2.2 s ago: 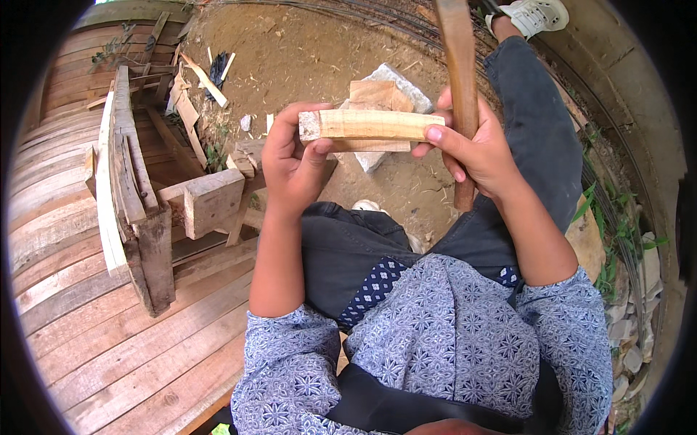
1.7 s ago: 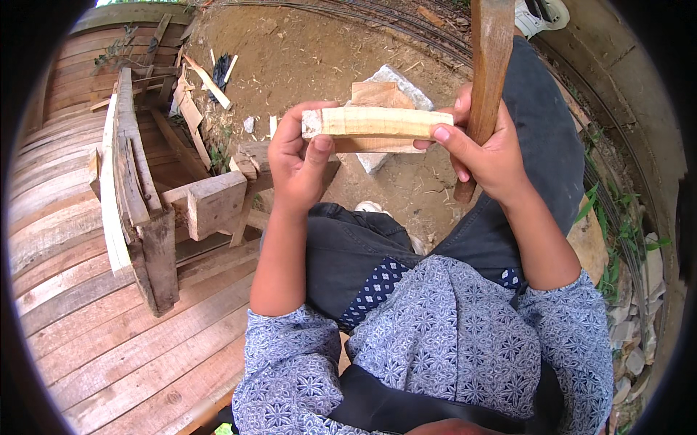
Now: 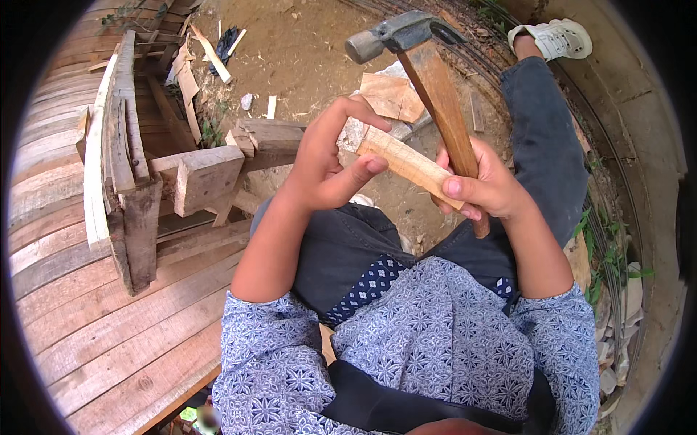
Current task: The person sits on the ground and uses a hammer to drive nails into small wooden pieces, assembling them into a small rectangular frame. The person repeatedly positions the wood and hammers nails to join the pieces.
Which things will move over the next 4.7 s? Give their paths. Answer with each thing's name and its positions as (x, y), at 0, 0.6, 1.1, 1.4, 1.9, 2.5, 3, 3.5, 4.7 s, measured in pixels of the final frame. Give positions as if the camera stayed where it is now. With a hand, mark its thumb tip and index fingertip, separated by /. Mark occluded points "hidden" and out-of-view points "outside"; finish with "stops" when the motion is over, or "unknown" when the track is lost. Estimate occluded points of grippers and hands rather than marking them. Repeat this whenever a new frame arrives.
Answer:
claw hammer with wooden handle: (440, 100) (438, 102) (441, 103) (441, 105) (471, 107) (432, 91) (432, 87) (455, 86) (435, 56)
U-shaped wooden frame: (403, 161) (404, 161) (407, 158) (408, 159) (367, 88) (379, 85) (378, 81) (393, 91) (402, 107)
left hand: (387, 165)/(378, 123) (392, 162)/(380, 129) (395, 158)/(382, 127) (397, 156)/(383, 123) (364, 92)/(363, 74) (381, 84)/(375, 65) (381, 78)/(376, 62) (387, 69)/(396, 80) (373, 77)/(375, 73)
right hand: (442, 183)/(438, 173) (441, 190)/(438, 171) (444, 179)/(439, 168) (445, 177)/(438, 166) (457, 113)/(459, 118) (427, 104)/(427, 93) (423, 99)/(428, 95) (430, 104)/(447, 90) (410, 66)/(424, 62)

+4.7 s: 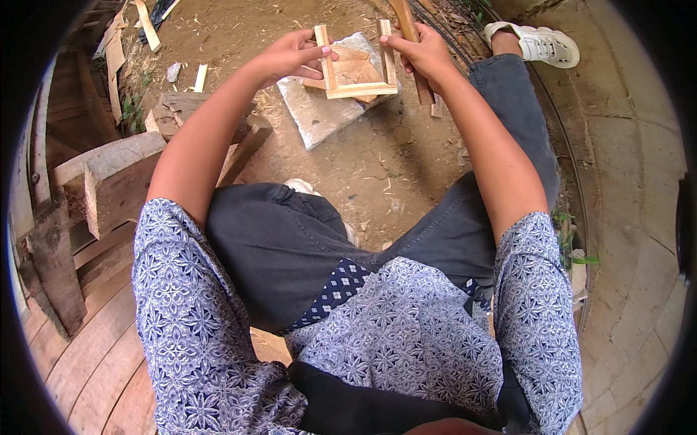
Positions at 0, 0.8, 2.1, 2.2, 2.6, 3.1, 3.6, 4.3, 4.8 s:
claw hammer with wooden handle: (411, 35) (413, 52) (370, 80) stops
U-shaped wooden frame: (359, 85) (352, 76) (341, 30) (340, 28) (339, 24) (335, 19) (343, 27) (342, 29) (343, 35)
left hand: (332, 47)/(331, 43) (316, 31)/(326, 26) outside outside outside outside outside outside outside
right hand: (380, 41)/(395, 38) (401, 22)/(390, 32) (409, 9)/(369, 6) (413, 8)/(369, 4) (424, 3)/outside outside (382, 16)/(371, 14) (378, 16)/(369, 14) (380, 19)/(373, 22)

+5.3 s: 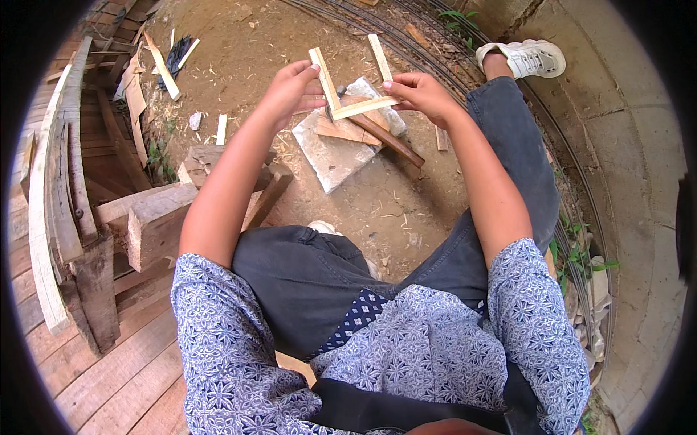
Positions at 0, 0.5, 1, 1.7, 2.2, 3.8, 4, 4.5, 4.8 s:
claw hammer with wooden handle: (376, 128) (376, 128) (378, 116) (496, 101) (485, 129) (549, 248) (563, 238) (569, 198) (564, 180)
U-shaped wooden frame: (362, 105) (354, 112) (346, 106) (354, 109) (319, 128) stops
short weathered wooden strip: (441, 138) (441, 138) (441, 138) (441, 138) (441, 138) (441, 138) (432, 147) (419, 175) (419, 169)
left hand: (318, 68)/(322, 67) (313, 78)/(306, 66) (309, 82)/(301, 65) (323, 116)/(319, 89) (316, 161)/(313, 148) (419, 188)/(434, 163) (428, 184)/(438, 168) (450, 193)/(455, 181) (456, 179)/(456, 176)
right hand: (382, 84)/(382, 89) (395, 78)/(382, 91) (395, 131)/(399, 123) (480, 94)/(476, 108) (456, 100)/(461, 110) (506, 120)/(493, 127) (552, 140)/(528, 131) (578, 142)/(554, 130) (580, 138)/(554, 124)

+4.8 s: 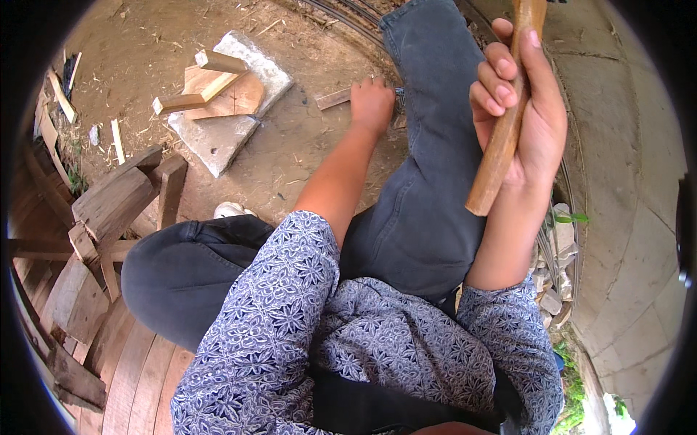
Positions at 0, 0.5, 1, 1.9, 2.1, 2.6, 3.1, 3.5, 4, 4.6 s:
claw hammer with wooden handle: (517, 87) (528, 89) (522, 90) (390, 25) (297, 10) (253, 14) (244, 22) (247, 21) (249, 23) (269, 38)
short weathered wooden strip: (340, 97) (340, 97) (333, 90) (313, 72) (205, 63) (195, 55) (187, 62) stops
small metal nail: hidden hidden (361, 95) hidden hidden hidden (151, 94) stops
left hand: (384, 101)/(384, 97) (379, 97)/(381, 92) (353, 97)/(354, 90) (275, 89)/(270, 69) (177, 95)/(167, 73) (181, 85)/(170, 72) (168, 91)/(162, 74) (167, 95)/(162, 75) (160, 95)/(159, 79) (166, 91)/(161, 77)
right hand: (533, 38)/(492, 22) (550, 45)/(505, 23) (543, 42)/(502, 22) (339, 43)/(362, 17) (258, 41)/(264, 6) (230, 36)/(234, 15) (217, 43)/(219, 21) (217, 45)/(224, 23) (217, 45)/(223, 24) (219, 39)/(222, 24)

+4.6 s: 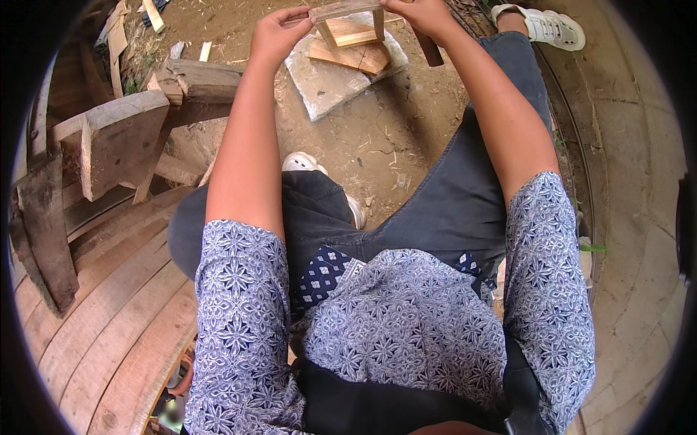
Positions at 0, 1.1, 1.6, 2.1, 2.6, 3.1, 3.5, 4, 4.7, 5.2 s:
claw hammer with wooden handle: (418, 24) (409, 8) (407, 8) stops
small metal nail: (294, 21) hidden (302, 22) (299, 23) (300, 15) (301, 6) (308, 11) stops
left hand: (311, 20)/(306, 9) (319, 25)/(312, 8) (320, 29)/(311, 13) (319, 27)/(310, 13) (289, 5)/(293, 0) (300, 4)/(305, 7) (308, 12)/(308, 7) (312, 10)/(315, 4) (311, 11)/(313, 5) (308, 16)/(306, 10)

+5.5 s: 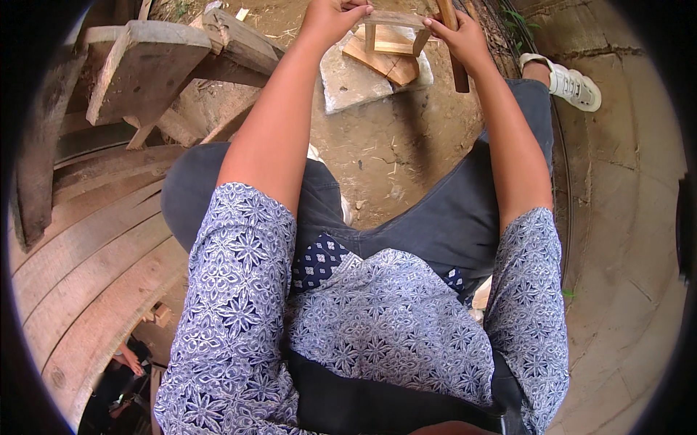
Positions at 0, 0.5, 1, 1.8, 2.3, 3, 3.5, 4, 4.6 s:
claw hammer with wooden handle: (450, 22) (448, 19) (448, 20) (465, 14) (443, 21) (438, 19) (437, 19) (435, 32) (447, 19)
right hand: (425, 23)/(433, 17) (425, 21)/(432, 19) (425, 21)/(431, 18) (445, 9)/(449, 6) (435, 34)/(439, 3) (426, 29)/outside (424, 38)/(427, 10) (426, 42)/(428, 14) (418, 19)/(432, 16)

